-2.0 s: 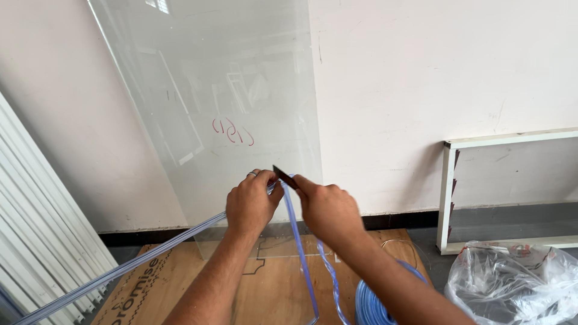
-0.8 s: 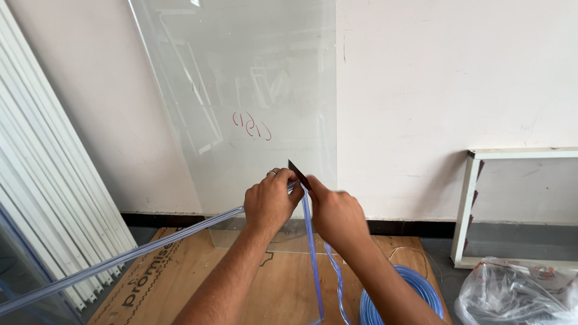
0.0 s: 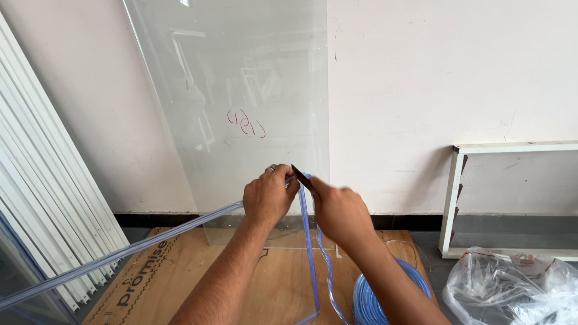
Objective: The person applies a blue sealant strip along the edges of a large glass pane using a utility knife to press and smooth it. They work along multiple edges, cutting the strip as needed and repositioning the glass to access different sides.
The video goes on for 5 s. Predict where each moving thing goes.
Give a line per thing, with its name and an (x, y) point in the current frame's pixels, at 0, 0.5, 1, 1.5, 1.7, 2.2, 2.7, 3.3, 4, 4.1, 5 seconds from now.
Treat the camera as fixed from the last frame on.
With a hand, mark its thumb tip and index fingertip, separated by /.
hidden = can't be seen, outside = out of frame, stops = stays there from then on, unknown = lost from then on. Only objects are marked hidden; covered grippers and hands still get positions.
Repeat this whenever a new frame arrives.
dark utility knife blade: (303, 179) (290, 167) (296, 172) (308, 183) (313, 186) (318, 195) (312, 195) (313, 196) (314, 198) (307, 190) (322, 188)
left hand: (295, 181)/(288, 178) (298, 181)/(290, 178) (298, 184)/(293, 182) (304, 193)/(297, 187) (305, 196)/(299, 190) (308, 200)/(302, 194) (308, 203)/(302, 197) (305, 204)/(300, 197) (305, 201)/(299, 196) (307, 200)/(300, 196) (301, 226)/(293, 206)
right hand: (311, 187)/(309, 180) (306, 180)/(303, 179) (309, 180)/(305, 177) (323, 203)/(321, 189) (330, 200)/(323, 188) (330, 200)/(322, 198) (320, 196)/(314, 198) (321, 194)/(313, 195) (324, 205)/(316, 202) (318, 202)/(313, 197) (323, 216)/(323, 201)

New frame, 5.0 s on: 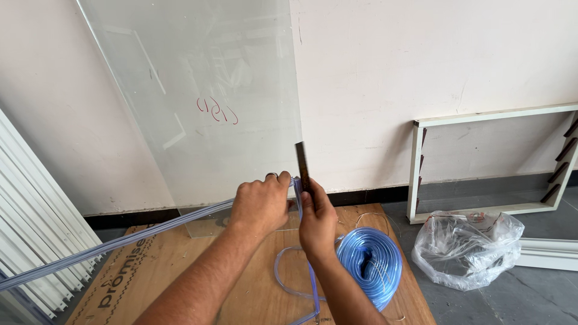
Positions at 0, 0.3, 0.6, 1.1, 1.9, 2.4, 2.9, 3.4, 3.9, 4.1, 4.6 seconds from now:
dark utility knife blade: (303, 168) (299, 170) (296, 167) (331, 134) (392, 168) (387, 181) (365, 193) (381, 165) (327, 157) (326, 143) (341, 227)
blue sealant strip: (276, 269) (276, 269) (276, 269) (276, 269) (276, 269) (282, 263) outside (349, 174) (319, 141) (311, 119) (308, 104)
glass pane with blue edging: (163, 275) (161, 277) (155, 283) (164, 278) (194, 291) stops
left hand: (285, 205)/(277, 187) (300, 200)/(283, 196) (299, 194)/(283, 193) (295, 189)/(279, 190) (376, 240)/(373, 223) (320, 295)/(317, 282) outside (346, 182)/(340, 186) (320, 138)/(323, 151) (306, 116)/(310, 129) (277, 61)/(282, 88)
right hand: (305, 193)/(305, 180) (307, 193)/(303, 181) (309, 183)/(297, 177) (342, 144)/(336, 140) (400, 184)/(394, 181) (385, 194)/(386, 194) (365, 205)/(367, 207) (381, 173)/(376, 177) (322, 166)/(317, 166) (315, 157)/(313, 162) (345, 239)/(349, 249)

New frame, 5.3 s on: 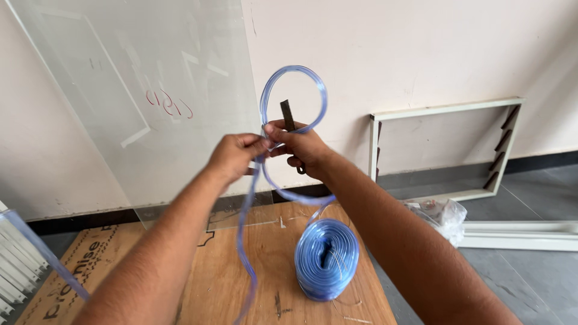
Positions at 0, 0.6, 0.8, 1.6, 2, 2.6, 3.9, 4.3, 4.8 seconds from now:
dark utility knife blade: (288, 119) (334, 104) (361, 110) (412, 129) (419, 134) (306, 122) (294, 117) (302, 76) (281, 157)
blue sealant strip: (265, 135) (305, 148) (323, 156) (323, 181) (317, 184) (273, 200) (248, 146) (238, 94) (204, 229)
left hand: (266, 141)/(270, 145) (292, 174)/(295, 181) (304, 185)/(305, 191) (254, 216)/(256, 223) (230, 225)/(229, 229) (238, 182)/(232, 189) (214, 153)/(212, 159) (188, 119)/(190, 123) (154, 121)/(159, 129)
right hand: (268, 131)/(269, 134) (314, 116)/(315, 125) (342, 118)/(340, 127) (393, 134)/(388, 144) (400, 139)/(395, 148) (296, 142)/(296, 144) (294, 139)/(289, 132) (277, 96)/(279, 94) (285, 183)/(281, 172)

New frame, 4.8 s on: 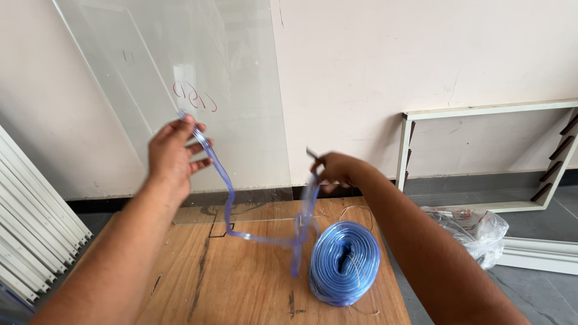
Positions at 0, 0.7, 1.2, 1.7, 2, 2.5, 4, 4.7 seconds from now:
dark utility knife blade: (314, 156) (330, 108) (353, 40) (309, 102) outside outside outside outside
blue sealant strip: (233, 226) (317, 115) (341, 33) (293, 94) (278, 68) (200, 5) (177, 1) (180, 16)
large clear glass pane: (190, 74) (190, 74) (190, 74) (190, 74) (190, 74) (190, 74) (179, 35) (173, 50)
left hand: (190, 116)/(195, 123) (316, 98)/(310, 102) (290, 105)/(274, 104) (211, 143)/(198, 139) (148, 103)/(133, 99) outside outside outside
right hand: (316, 184)/(313, 172) (323, 113)/(315, 125) (346, 46)/(344, 55) (302, 106)/(297, 105) (244, 5)/(241, 6) outside outside outside

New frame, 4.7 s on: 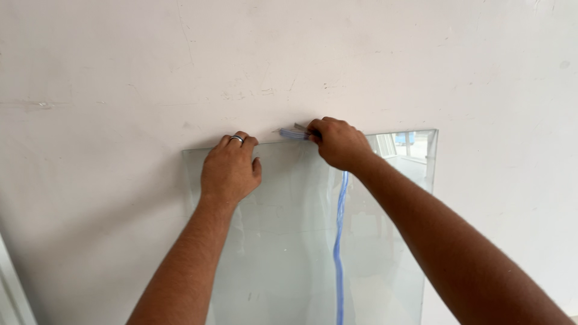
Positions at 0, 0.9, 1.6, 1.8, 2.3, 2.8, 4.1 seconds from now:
dark utility knife blade: (305, 130) (333, 144) (336, 134) (337, 136) (335, 137) (334, 138) (315, 110)
blue sealant strip: (340, 226) (377, 224) (377, 229) (378, 233) (377, 236) (376, 238) (362, 221)
large clear glass pane: (314, 257) (308, 240) (315, 245) (316, 249) (315, 251) (315, 254) (318, 266)
left hand: (254, 162)/(251, 146) (244, 166)/(247, 153) (246, 160)/(246, 147) (248, 163)/(247, 147) (246, 168)/(245, 145) (245, 170)/(244, 145) (226, 173)/(236, 161)
right hand: (312, 136)/(313, 135) (345, 147)/(349, 144) (348, 140)/(350, 136) (349, 141)/(350, 138) (350, 142)/(349, 136) (349, 143)/(348, 136) (307, 130)/(305, 136)

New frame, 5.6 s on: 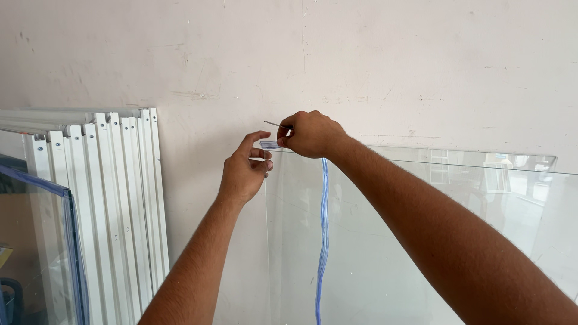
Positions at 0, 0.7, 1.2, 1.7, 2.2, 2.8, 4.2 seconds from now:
dark utility knife blade: (275, 125) (272, 124) (268, 132) (264, 131) (261, 134) (276, 127) (335, 130)
blue sealant strip: (324, 221) (322, 222) (329, 228) (325, 223) (322, 229) (331, 232) (389, 232)
large clear glass pane: (406, 266) (403, 266) (402, 270) (403, 265) (401, 270) (403, 275) (414, 280)
left hand: (269, 163)/(268, 136) (266, 162)/(270, 136) (262, 166)/(271, 144) (261, 163)/(271, 143) (274, 171)/(265, 140) (298, 192)/(275, 160) (337, 194)/(307, 169)
right hand: (281, 143)/(286, 142) (282, 142)/(283, 143) (284, 146)/(286, 146) (282, 146)/(285, 146) (281, 146)/(283, 147) (284, 157)/(293, 155) (341, 155)/(341, 157)

